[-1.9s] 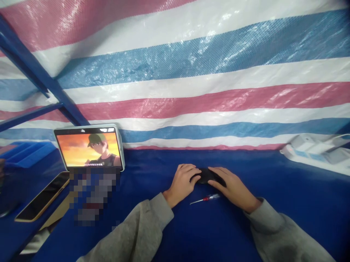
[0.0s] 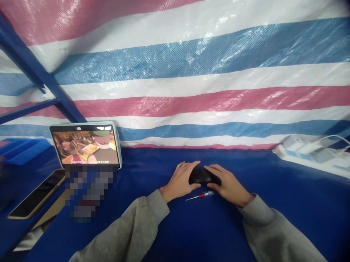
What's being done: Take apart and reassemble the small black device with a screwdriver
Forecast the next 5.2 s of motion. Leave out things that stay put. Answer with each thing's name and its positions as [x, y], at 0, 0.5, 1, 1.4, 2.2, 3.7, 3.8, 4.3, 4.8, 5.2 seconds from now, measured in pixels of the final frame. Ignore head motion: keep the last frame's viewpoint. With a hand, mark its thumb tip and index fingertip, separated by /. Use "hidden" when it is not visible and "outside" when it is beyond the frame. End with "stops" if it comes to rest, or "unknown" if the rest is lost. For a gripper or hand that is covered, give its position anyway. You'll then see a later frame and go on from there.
black mouse top shell: [203, 175] [203, 167] [202, 163] [202, 160] stops
small green and brown circuit board: hidden [201, 177] [201, 177] [201, 177] [206, 167] [205, 167] [205, 169] [205, 166] stops
left hand: [200, 185]/[201, 162] [197, 173]/[196, 160] [194, 170]/[194, 157] [196, 178]/[197, 175] [203, 173]/[203, 163] [197, 172]/[198, 160] stops
right hand: [209, 181]/[203, 167] [212, 169]/[208, 160] [215, 168]/[208, 158] [214, 168]/[208, 162] [210, 172]/[209, 161] [214, 173]/[211, 164] [215, 171]/[211, 169] [213, 171]/[212, 161] stops

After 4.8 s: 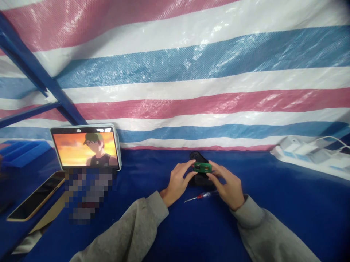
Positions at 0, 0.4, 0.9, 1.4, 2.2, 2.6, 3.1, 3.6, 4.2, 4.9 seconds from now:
black mouse top shell: [199, 157] [199, 157] [199, 157] [199, 157] [199, 157] [199, 157] [199, 157] [199, 157] [201, 162] [208, 159]
small green and brown circuit board: [203, 167] [203, 168] [203, 167] [203, 168] [203, 171] [200, 177] stops
left hand: [197, 173]/[195, 161] [197, 173]/[196, 161] [197, 173]/[196, 161] [197, 173]/[197, 162] [196, 174]/[199, 166] [195, 179]/[197, 173] [195, 180]/[197, 174] [197, 181]/[197, 176] [197, 180]/[196, 178] [196, 175]/[194, 161]
right hand: [210, 174]/[208, 162] [211, 174]/[208, 162] [211, 174]/[209, 161] [211, 175]/[208, 161] [210, 174]/[209, 183] [217, 170]/[211, 173] [216, 170]/[211, 174] [216, 170]/[210, 174] [211, 170]/[208, 165] [219, 164]/[219, 163]

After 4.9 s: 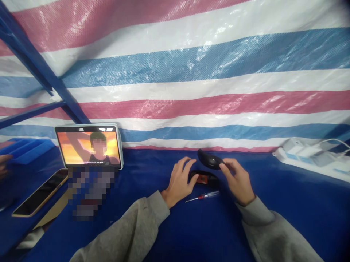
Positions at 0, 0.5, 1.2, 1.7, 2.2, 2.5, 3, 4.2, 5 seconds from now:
black mouse top shell: [211, 159] [205, 169] [206, 175] [204, 176] [205, 177] [206, 177] [206, 177] hidden hidden
black mouse base: [205, 181] [205, 180] [205, 182] [204, 183] [205, 184] [204, 183] [205, 183] [201, 173] [200, 174]
small red and clear screwdriver: [201, 197] [201, 197] [201, 197] [201, 197] [201, 197] [201, 197] [201, 197] [204, 196] [207, 167]
left hand: [197, 175]/[195, 161] [203, 180]/[201, 160] [201, 189]/[200, 160] [200, 189]/[199, 161] [200, 188]/[199, 162] [200, 188]/[200, 162] [201, 187]/[201, 163] [194, 168]/[199, 164] [191, 165]/[194, 164]
right hand: [221, 165]/[221, 163] [217, 167]/[216, 161] [211, 181]/[206, 166] [209, 184]/[202, 169] [209, 184]/[203, 170] [210, 184]/[203, 170] [209, 184]/[202, 170] [216, 199]/[215, 193] [220, 170]/[220, 167]

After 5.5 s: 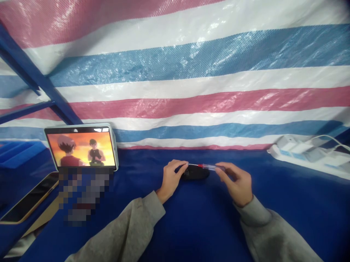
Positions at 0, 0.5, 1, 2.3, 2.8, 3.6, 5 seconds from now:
black mouse base: [196, 173] [196, 173] [196, 173] [198, 174] [200, 174] [201, 174] [203, 177]
small red and clear screwdriver: [203, 166] [206, 166] [206, 169] [218, 155] [217, 160] [215, 162] [217, 166]
left hand: [187, 165]/[189, 164] [187, 165]/[188, 167] [192, 169]/[191, 171] [201, 183]/[201, 170] [199, 180]/[202, 171] [198, 181]/[203, 172] [201, 185]/[205, 177]
right hand: [217, 169]/[216, 166] [219, 168]/[218, 166] [218, 170]/[219, 168] [225, 153]/[223, 155] [218, 156]/[217, 158] [215, 161]/[217, 153] [221, 168]/[220, 158]

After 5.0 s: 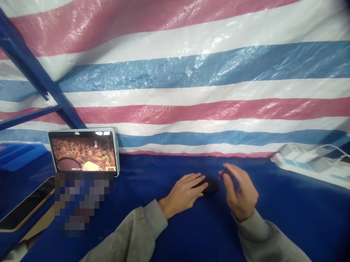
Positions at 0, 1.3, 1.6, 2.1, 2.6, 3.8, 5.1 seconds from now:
black mouse base: [207, 186] [209, 187] [207, 186] [207, 186] [208, 187] [212, 188] [214, 189]
small red and clear screwdriver: [222, 175] [224, 176] [222, 177] [223, 177] [223, 178] [225, 180] [228, 179]
left hand: [204, 194]/[209, 185] [205, 196]/[210, 188] [204, 196]/[210, 188] [205, 195]/[210, 188] [205, 196]/[209, 188] [204, 196]/[213, 188] [201, 197]/[214, 191]
right hand: [226, 177]/[225, 166] [226, 177]/[227, 167] [228, 176]/[225, 168] [228, 177]/[227, 168] [231, 177]/[225, 168] [230, 175]/[229, 166] [234, 178]/[231, 170]

